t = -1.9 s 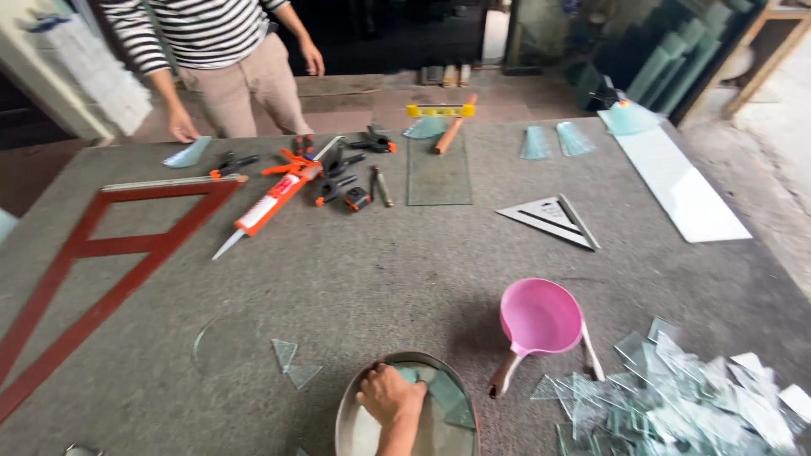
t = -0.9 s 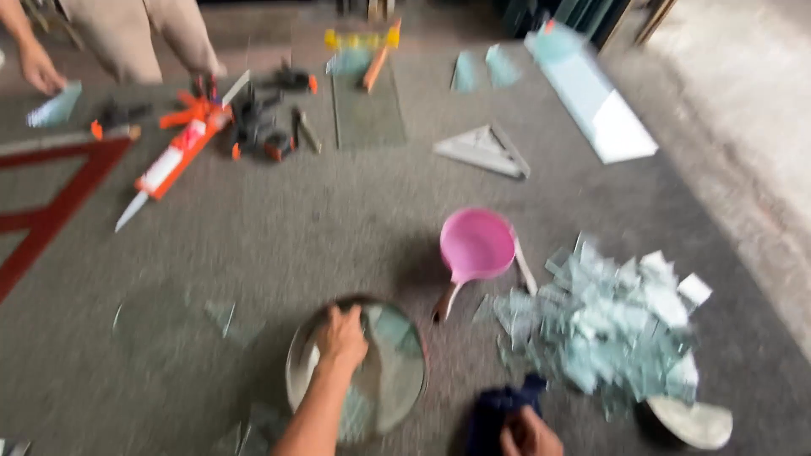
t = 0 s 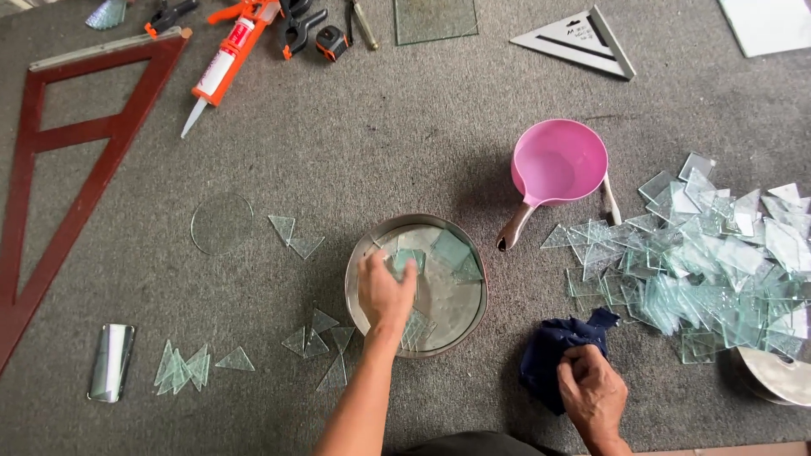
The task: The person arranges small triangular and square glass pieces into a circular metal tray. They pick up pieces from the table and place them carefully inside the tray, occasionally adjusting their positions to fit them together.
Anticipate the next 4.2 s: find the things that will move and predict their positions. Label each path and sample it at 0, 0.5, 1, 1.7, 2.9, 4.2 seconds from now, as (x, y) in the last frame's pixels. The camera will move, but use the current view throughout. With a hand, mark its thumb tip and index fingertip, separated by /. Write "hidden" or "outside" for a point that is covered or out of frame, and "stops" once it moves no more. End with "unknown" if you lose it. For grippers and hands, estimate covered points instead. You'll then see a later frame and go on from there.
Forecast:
left hand: (412, 261)/(391, 255) (429, 274)/(406, 238) (424, 278)/(404, 242) (402, 266)/(401, 256) (434, 246)/(438, 252) (236, 410)/(237, 400)
right hand: (564, 362)/(567, 362) (566, 361)/(568, 362) (560, 357)/(562, 351) (436, 288)/(434, 264) (442, 325)/(437, 319) (386, 289)/(411, 242)

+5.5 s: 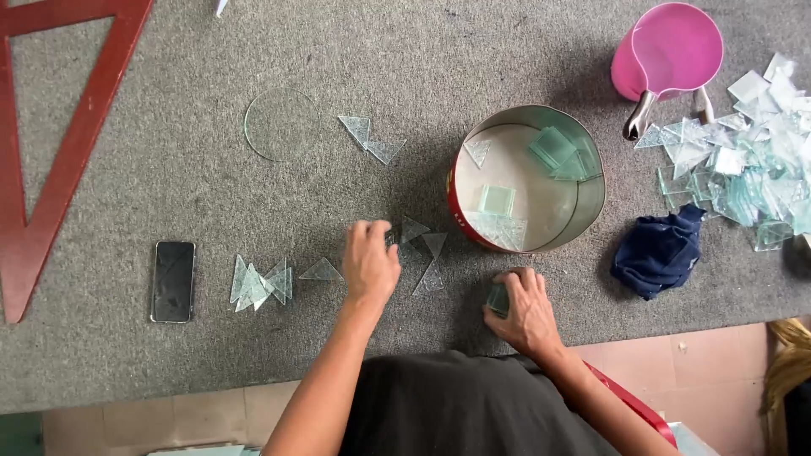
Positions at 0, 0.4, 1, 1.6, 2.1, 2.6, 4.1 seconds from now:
glass triangle: (413, 229) (413, 228) (537, 198) (561, 195) (527, 174) (516, 146) (531, 135)
left hand: (391, 246)/(390, 230) (410, 239)/(404, 217) (537, 204)/(527, 182) (570, 205)/(569, 199) (532, 177)/(524, 168) (504, 145)/(500, 139) (487, 174)/(485, 151)
right hand: (488, 313)/(501, 283) (504, 304)/(529, 270) (622, 248)/(643, 233) (593, 228)/(610, 212) stops

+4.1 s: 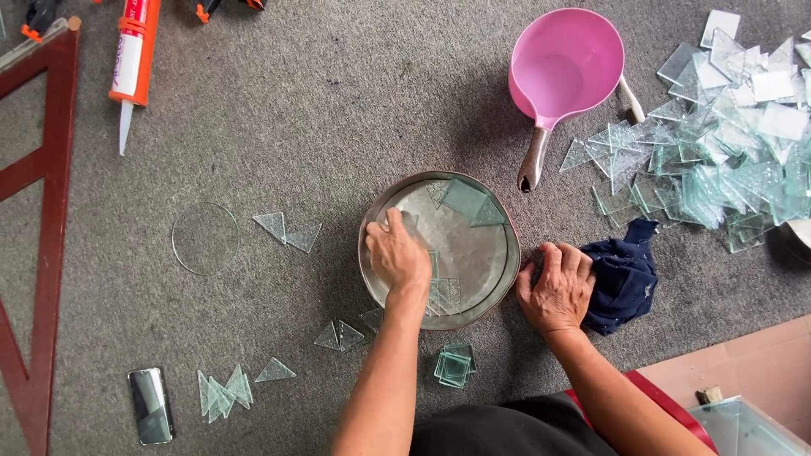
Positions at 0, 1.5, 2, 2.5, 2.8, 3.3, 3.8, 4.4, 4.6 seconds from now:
glass triangle: (350, 336) (350, 336) (350, 336) (347, 334) (348, 305) (426, 194) stops
left hand: (405, 239)/(396, 217) (315, 217)/(306, 239) (319, 374)/(313, 365) (350, 342)/(336, 328) (337, 318)/(338, 305) (424, 205)/(422, 208) (431, 209)/(432, 206) (431, 203)/(426, 194) (425, 200)/(422, 193)

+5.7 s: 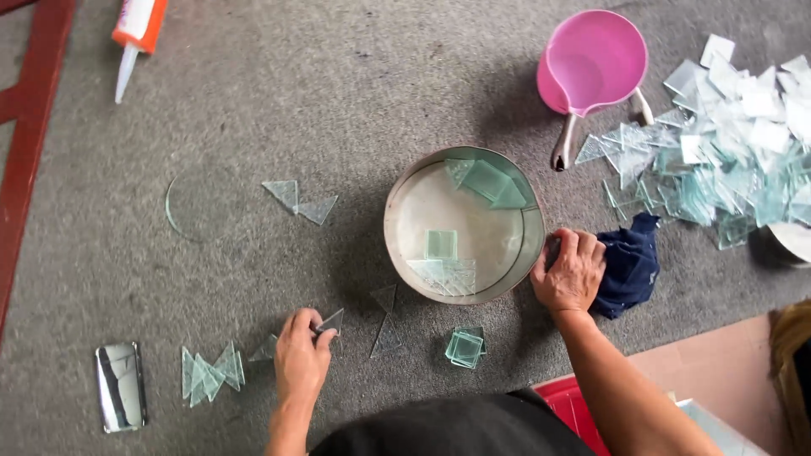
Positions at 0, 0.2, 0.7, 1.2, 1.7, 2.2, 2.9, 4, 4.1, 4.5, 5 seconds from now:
glass triangle: (329, 323) (355, 301) (447, 225) (445, 211) (465, 217) (447, 204) (454, 171) (464, 168) stops
glass triangle: (384, 298) (384, 298) (384, 298) (384, 298) (384, 298) (384, 298) (384, 298) (384, 298) (384, 298) (378, 287) (367, 268)
left hand: (335, 330)/(322, 323) (350, 309)/(348, 304) (441, 222)/(441, 217) (443, 213)/(440, 200) (453, 213)/(457, 216) (454, 202)/(438, 195) (449, 178)/(448, 185) (296, 339)/(284, 324) (277, 359)/(253, 350) (402, 304)/(369, 297) (373, 279)/(352, 263)

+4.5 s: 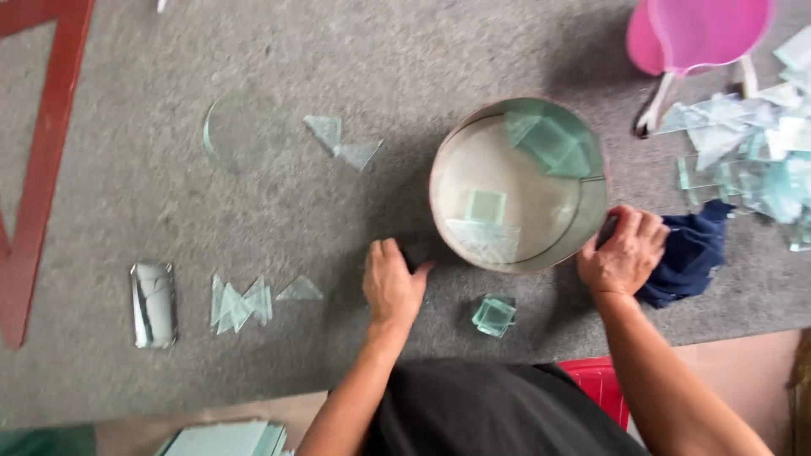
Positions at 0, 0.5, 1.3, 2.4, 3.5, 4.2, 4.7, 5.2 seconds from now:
glass triangle: (413, 245) (406, 222) (501, 140) (517, 129) (517, 129) (517, 129) hidden hidden
glass triangle: hidden hidden hidden hidden (251, 300) (493, 152) (504, 134) (510, 134)
left hand: (429, 265)/(395, 253) (410, 235)/(391, 215) (505, 144)/(495, 139) (366, 293)/(367, 285) (269, 309)/(245, 296) (497, 166)/(490, 166) (505, 144)/(500, 150) (505, 140)/(504, 133)

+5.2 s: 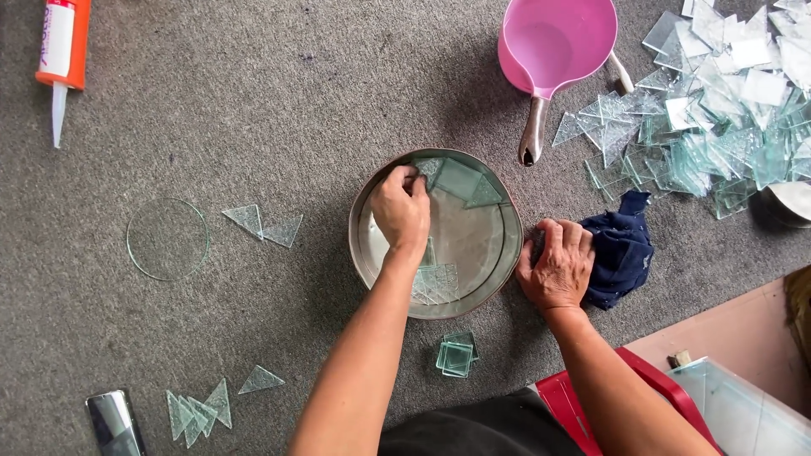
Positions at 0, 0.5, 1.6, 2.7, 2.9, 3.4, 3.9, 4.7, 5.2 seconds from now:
green square glass piece: (428, 252) (428, 252) (428, 252) (425, 246) (425, 234) (401, 185) stops
left hand: (422, 180)/(419, 173) (284, 341)/(273, 331) (235, 396)/(183, 394) (436, 259)/(402, 234) (438, 245)/(393, 221) (422, 185)/(374, 183) (406, 201)/(380, 182) (413, 207)/(385, 194) (474, 369)/(424, 333)
right hand: (530, 249)/(541, 231) (543, 247)/(550, 231) (528, 243)/(539, 229) (561, 313)/(559, 301) (560, 314)/(557, 304) (561, 285)/(558, 281) (556, 276)/(555, 278) (558, 280)/(555, 278) (532, 325)/(521, 308)

